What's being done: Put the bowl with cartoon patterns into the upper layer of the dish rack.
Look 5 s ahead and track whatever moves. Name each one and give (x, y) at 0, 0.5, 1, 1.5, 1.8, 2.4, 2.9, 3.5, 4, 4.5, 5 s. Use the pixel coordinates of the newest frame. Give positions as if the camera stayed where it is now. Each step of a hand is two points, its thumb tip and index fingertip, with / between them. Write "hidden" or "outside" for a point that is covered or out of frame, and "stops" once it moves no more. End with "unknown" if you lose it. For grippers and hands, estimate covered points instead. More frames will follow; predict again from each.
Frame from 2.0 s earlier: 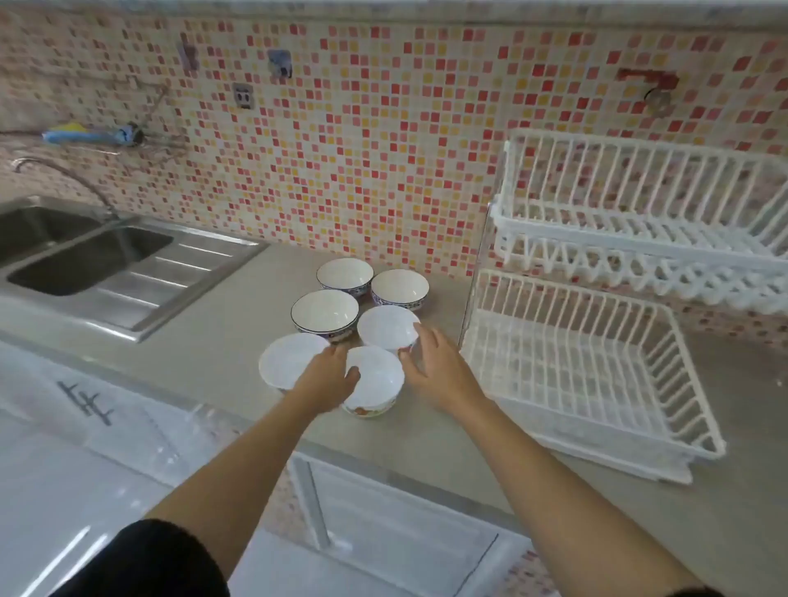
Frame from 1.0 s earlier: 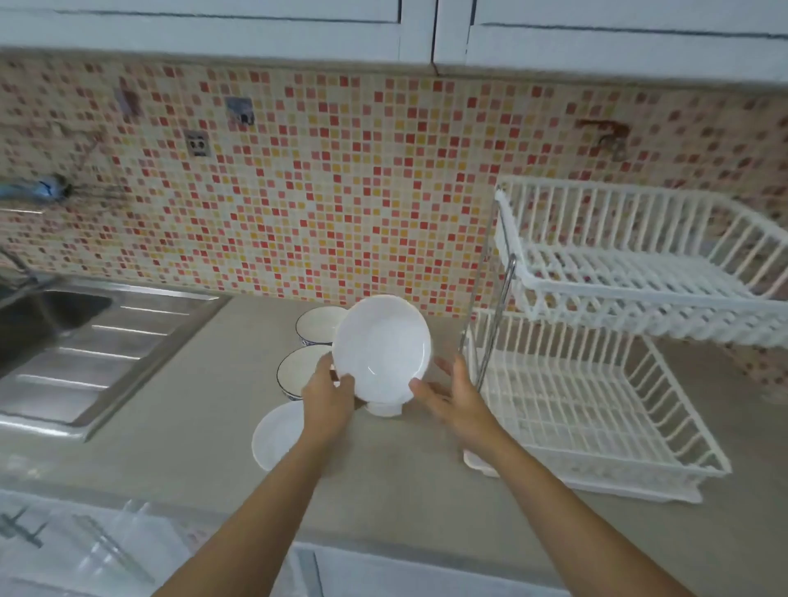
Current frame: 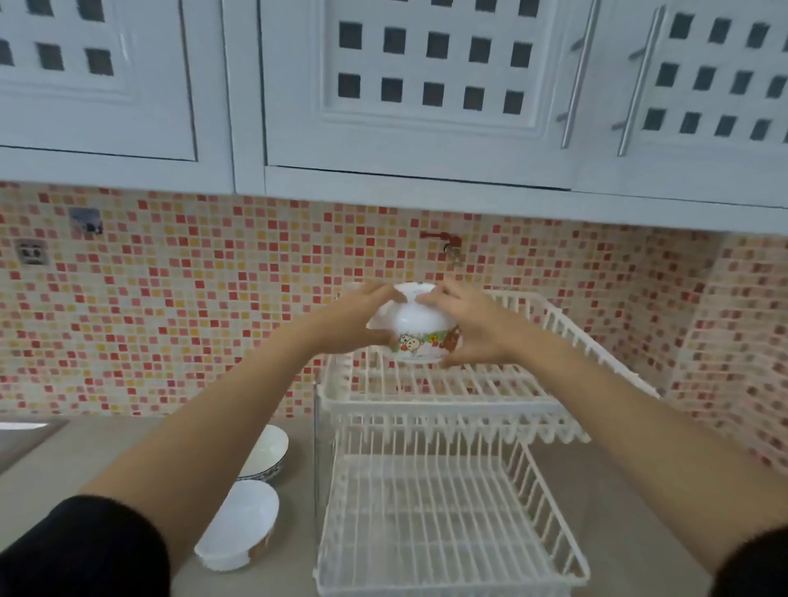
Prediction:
white bowl with green cartoon pattern: (415, 324) (407, 351) (402, 357) (402, 357) (402, 357) (402, 357) (402, 357) (402, 357) (402, 357) hidden hidden
white bowl with cartoon bear: outside outside outside outside outside outside (37, 440) (365, 266) (415, 325) (412, 344) (397, 351)
left hand: (403, 337)/(409, 299) (396, 362)/(397, 330) (379, 334)/(380, 288) (148, 362)/(150, 322) (34, 560)/(25, 530) outside outside (349, 277)/(334, 247) (412, 348)/(386, 298) (406, 367)/(376, 311) (303, 309)/(291, 288)
right hand: (435, 367)/(417, 294) (427, 377)/(401, 330) (426, 347)/(405, 293) (174, 370)/(183, 319) (95, 537)/(131, 483) outside/(140, 595) (108, 413)/(151, 425) (408, 304)/(428, 244) (436, 351)/(434, 298) (434, 367)/(430, 310) (327, 312)/(344, 274)

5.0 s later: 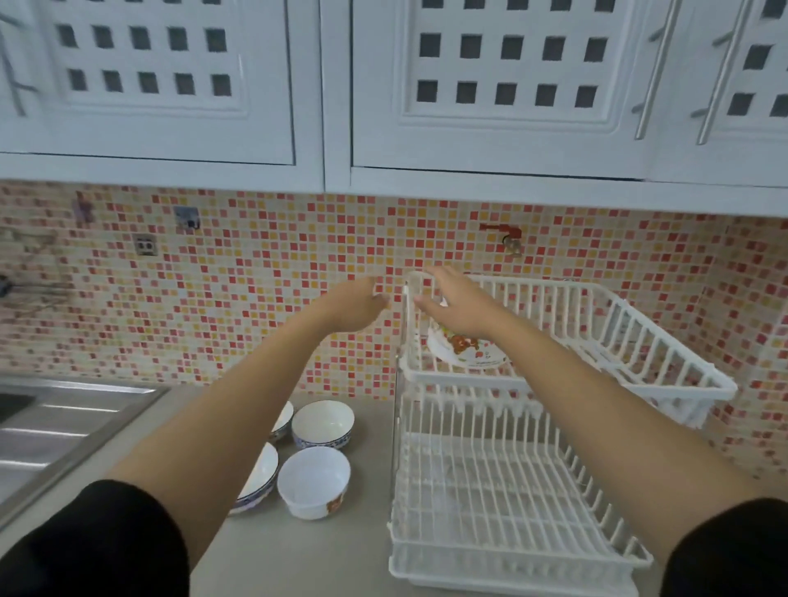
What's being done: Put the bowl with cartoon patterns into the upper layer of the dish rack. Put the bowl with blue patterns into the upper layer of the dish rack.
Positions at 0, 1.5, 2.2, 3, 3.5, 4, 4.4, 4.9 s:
white bowl with cartoon bear: (314, 481) (318, 482) (281, 407) (466, 308) (483, 333) stops
left hand: (389, 292)/(375, 274) (289, 504)/(286, 508) (217, 406)/(228, 406) (413, 281)/(429, 290) (456, 297)/(450, 309) (434, 291)/(448, 297) (322, 313)/(320, 295) (193, 469)/(190, 467)
right hand: (410, 295)/(422, 262) (350, 486)/(355, 476) (309, 392)/(308, 399) (470, 334)/(493, 288) (504, 375)/(517, 306) (523, 360)/(533, 286) (389, 327)/(408, 280) (261, 451)/(289, 420)

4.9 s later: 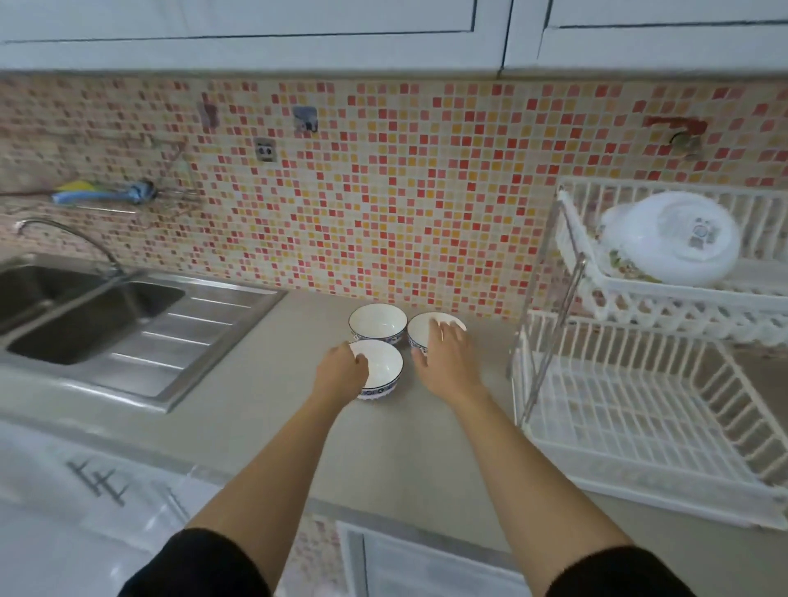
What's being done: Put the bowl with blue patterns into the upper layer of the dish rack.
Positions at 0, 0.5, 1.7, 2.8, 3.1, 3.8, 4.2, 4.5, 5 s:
bowl with blue geometric band: (378, 368) (367, 366) (497, 214) outside (787, 265) outside (778, 272) stops
left hand: (355, 356)/(346, 355) (341, 359)/(326, 366) (433, 189)/(433, 210) outside outside/(760, 221) outside/(784, 187) (653, 154)/(632, 162) (501, 201)/(492, 207) (403, 324)/(391, 331)
right hand: (415, 347)/(435, 322) (387, 350)/(407, 341) (555, 193)/(557, 183) outside outside outside (732, 163)/(736, 129) (565, 189)/(571, 169) (465, 309)/(484, 297)

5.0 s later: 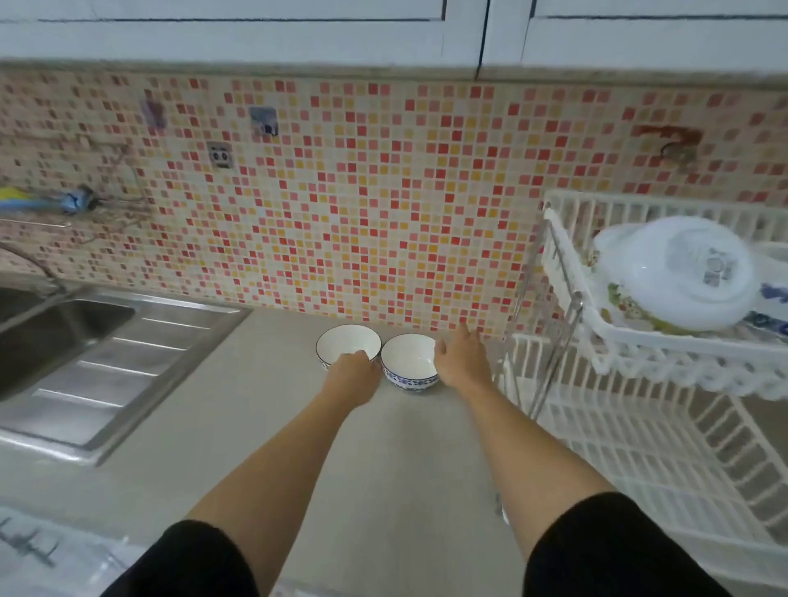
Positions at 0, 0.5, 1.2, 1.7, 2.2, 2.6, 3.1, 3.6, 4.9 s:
bowl with blue flower pattern: (411, 361) (414, 358) (389, 366) (470, 167) outside outside outside outside hidden
left hand: (371, 361)/(358, 367) (395, 367)/(385, 373) (339, 345)/(349, 348) (342, 160)/(407, 150) outside outside outside outside (330, 344)/(317, 333)
right hand: (441, 341)/(462, 326) (435, 363)/(449, 371) (420, 367)/(427, 365) (545, 177)/(550, 120) outside outside outside outside (389, 331)/(398, 322)

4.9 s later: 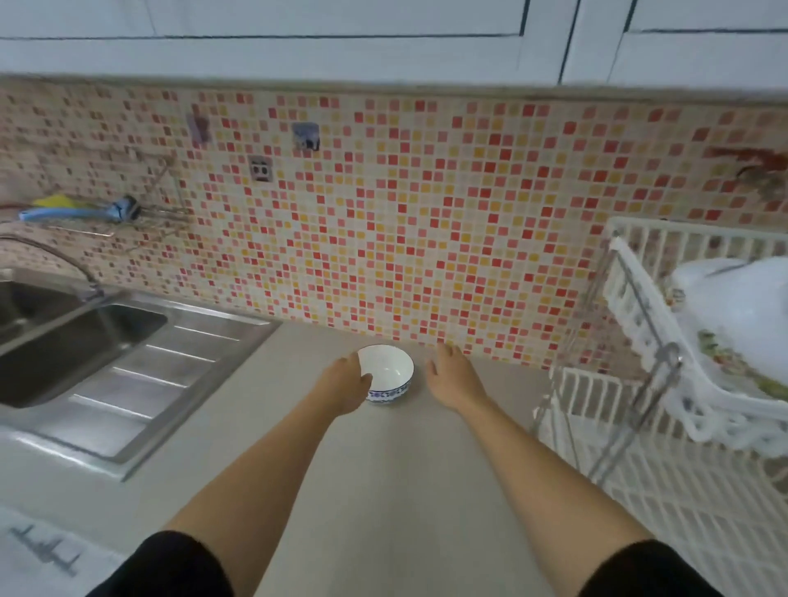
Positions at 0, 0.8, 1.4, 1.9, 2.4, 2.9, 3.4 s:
bowl with blue flower pattern: (384, 372) (382, 371) (391, 396) (711, 236) outside outside outside
left hand: (367, 371)/(353, 357) (359, 388)/(346, 371) (325, 357)/(337, 371) (602, 216)/(576, 193) outside outside outside
right hand: (430, 360)/(439, 349) (408, 390)/(413, 383) (422, 404)/(434, 384) outside/(780, 196) outside outside outside

